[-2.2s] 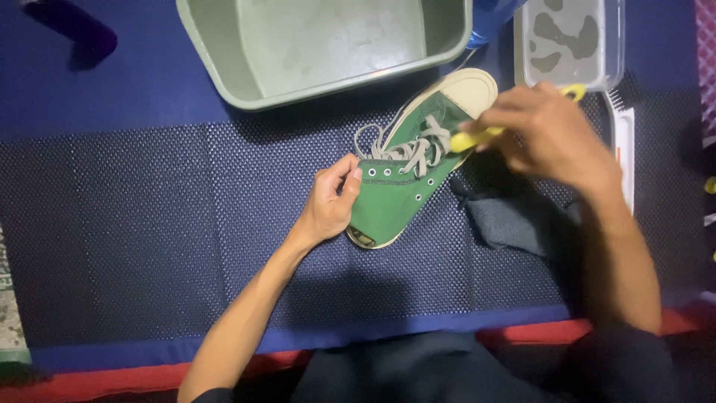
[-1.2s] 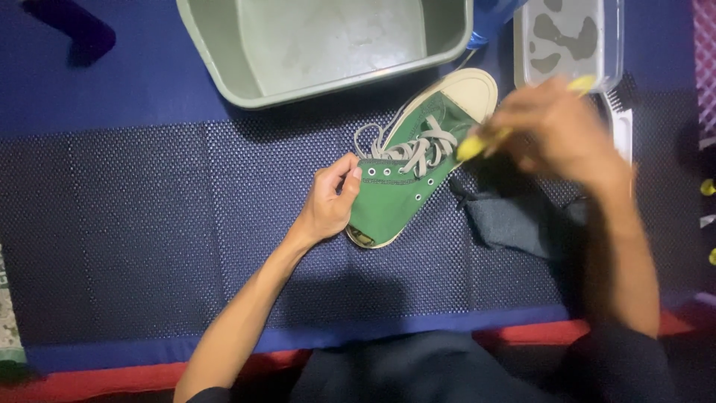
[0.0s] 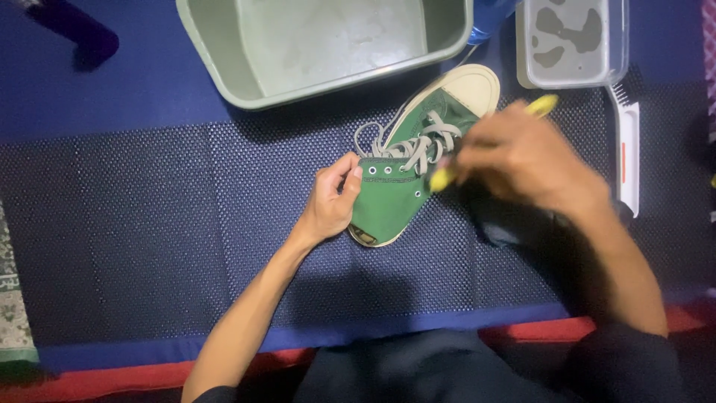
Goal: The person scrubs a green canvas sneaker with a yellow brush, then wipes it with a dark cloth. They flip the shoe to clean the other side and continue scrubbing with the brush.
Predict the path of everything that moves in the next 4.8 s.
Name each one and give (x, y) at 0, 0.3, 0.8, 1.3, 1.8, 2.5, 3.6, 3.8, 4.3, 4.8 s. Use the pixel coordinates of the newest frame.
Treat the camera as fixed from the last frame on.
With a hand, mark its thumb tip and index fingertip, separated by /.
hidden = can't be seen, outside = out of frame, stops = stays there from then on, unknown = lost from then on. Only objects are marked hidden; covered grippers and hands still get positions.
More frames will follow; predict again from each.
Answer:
yellow brush: (492, 142) (492, 136) (475, 155) (488, 146) (481, 144) (461, 165) (489, 149) (514, 129) (660, 40) hidden
right hand: (467, 158)/(455, 166) (455, 158)/(447, 161) (458, 172)/(436, 188) (459, 166)/(445, 172) (451, 167)/(456, 176) (450, 183)/(438, 195) (462, 179)/(445, 174) (500, 158)/(466, 149) (615, 39)/(613, 22) (650, 27)/(651, 17)

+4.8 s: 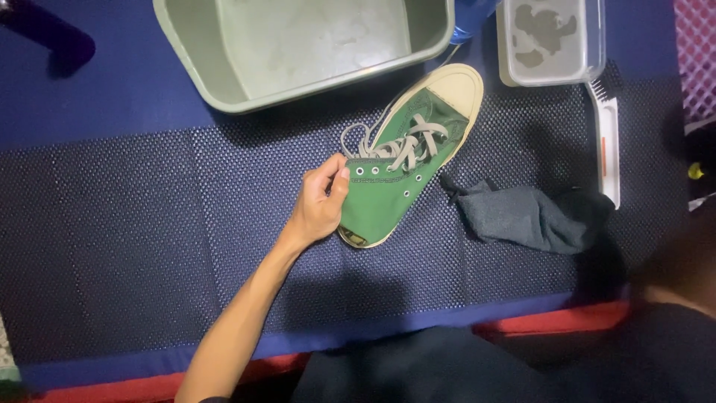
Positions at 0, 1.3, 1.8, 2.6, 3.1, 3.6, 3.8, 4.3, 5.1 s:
yellow brush: hidden (475, 149) (474, 146) (461, 158) (460, 169) (427, 197) (428, 193) (439, 176) (421, 197)
left hand: (346, 169)/(350, 187) (348, 167)/(350, 183) (348, 167)/(350, 185) (350, 166)/(351, 181) (374, 169)/(367, 179) (370, 164)/(362, 180) (369, 164)/(363, 180) (368, 165)/(362, 182) (371, 172)/(371, 184)
right hand: (624, 23)/(625, 14) (458, 174)/(454, 177) (451, 161)/(448, 177) (438, 172)/(440, 183) (428, 190)/(428, 189) (392, 217)/(396, 222) (400, 217)/(399, 216) (416, 217)/(413, 198) (408, 236)/(395, 223)

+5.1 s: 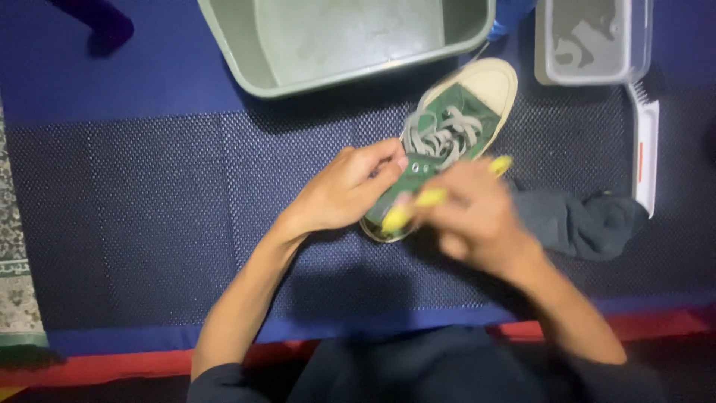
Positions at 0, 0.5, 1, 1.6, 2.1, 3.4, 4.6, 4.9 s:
yellow brush: (446, 193) (474, 172) (434, 215) (441, 217) (468, 189) (480, 186) (466, 203) (494, 185)
left hand: (397, 165)/(396, 177) (397, 164)/(397, 180) (400, 166)/(397, 183) (404, 174)/(395, 181) (405, 165)/(391, 175) (401, 168)/(387, 176) stops
right hand: (431, 232)/(417, 218) (436, 186)/(433, 174) (404, 235)/(397, 230) (412, 232)/(404, 228) (446, 193)/(441, 214) (448, 191)/(450, 188) (443, 212)/(442, 224) (465, 190)/(467, 201)

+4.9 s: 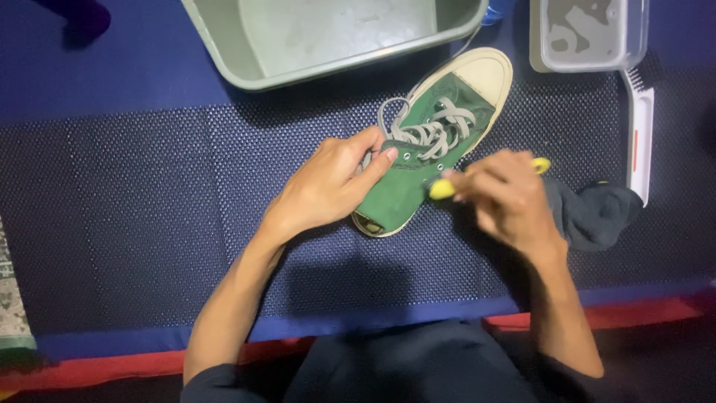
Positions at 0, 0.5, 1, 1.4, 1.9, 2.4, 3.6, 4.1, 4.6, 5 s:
yellow brush: (489, 178) (496, 177) (504, 169) (520, 153) (538, 123) (517, 146) (462, 199) (457, 196) (656, 66) (675, 35)
left hand: (387, 159)/(374, 169) (389, 160)/(374, 171) (388, 161)/(373, 172) (391, 155)/(368, 173) (392, 153)/(368, 171) (387, 159)/(372, 171) (387, 159)/(375, 170) (390, 158)/(377, 162) (376, 232)/(354, 204) (384, 223)/(387, 222)
right hand: (460, 184)/(461, 195) (478, 186)/(469, 197) (483, 175)/(481, 182) (492, 149)/(488, 146) (514, 121)/(508, 129) (492, 148)/(487, 152) (434, 214)/(436, 216) (435, 209)/(435, 222) (624, 55)/(635, 30) (660, 16)/(667, 33)

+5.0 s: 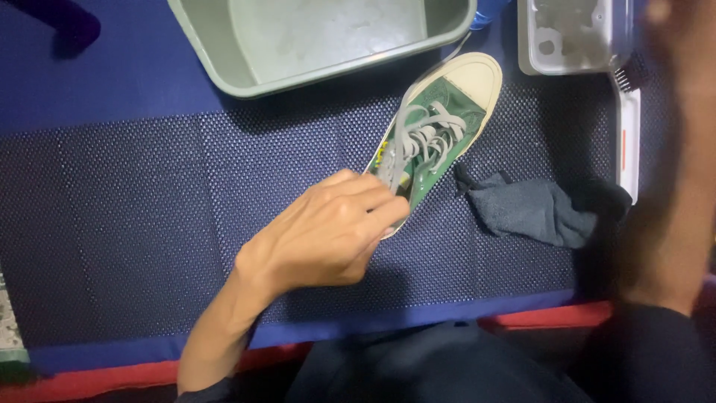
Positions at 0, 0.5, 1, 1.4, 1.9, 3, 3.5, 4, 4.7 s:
green canvas sneaker: (427, 146) (413, 154) (404, 152) (399, 151) (394, 152) (398, 149) (400, 153) stops
yellow brush: (659, 37) (680, 0) (569, 96) (412, 216) (439, 196) (440, 208) (430, 212) (453, 188) (422, 200)
left hand: (380, 227)/(383, 226) (377, 227)/(369, 209) (369, 188)/(351, 198) (369, 184)/(359, 188) (370, 183)/(359, 188) (371, 176)/(376, 169) (366, 172)/(369, 171) (361, 169)/(362, 173) (357, 171)/(366, 174)
right hand: (644, 19)/(651, 36) (648, 41)/(658, 8) (561, 124)/(552, 86) (370, 228)/(383, 233) (372, 225)/(392, 227) (413, 227)/(387, 221) (413, 221)/(387, 220) (418, 223)/(405, 206) (412, 241)/(402, 199)

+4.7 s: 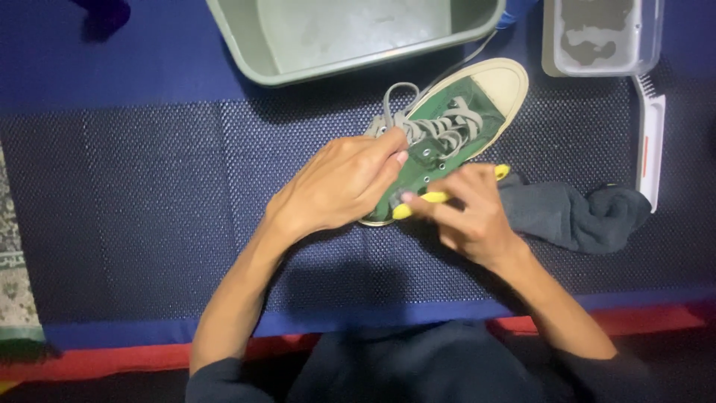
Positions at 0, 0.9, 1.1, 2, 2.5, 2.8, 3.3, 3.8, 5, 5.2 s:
yellow brush: (451, 191) (447, 186) (456, 180) (483, 163) (436, 200) (448, 186) (434, 215) (459, 190) (437, 208) (437, 207)
left hand: (393, 158)/(399, 162) (397, 155)/(401, 160) (397, 158)/(399, 161) (405, 145)/(392, 188) (410, 150)/(397, 194) (403, 148)/(423, 170) (403, 158)/(407, 171) (403, 153)/(416, 159) (424, 163)/(429, 154) (417, 148)/(423, 140)
right hand: (440, 231)/(429, 190) (431, 201)/(402, 196) (442, 183)/(416, 183) (453, 192)/(433, 186) (429, 201)/(407, 201) (420, 219)/(395, 213) (428, 247)/(403, 211) (432, 246)/(405, 209) (395, 209)/(381, 213) (393, 223)/(381, 219)

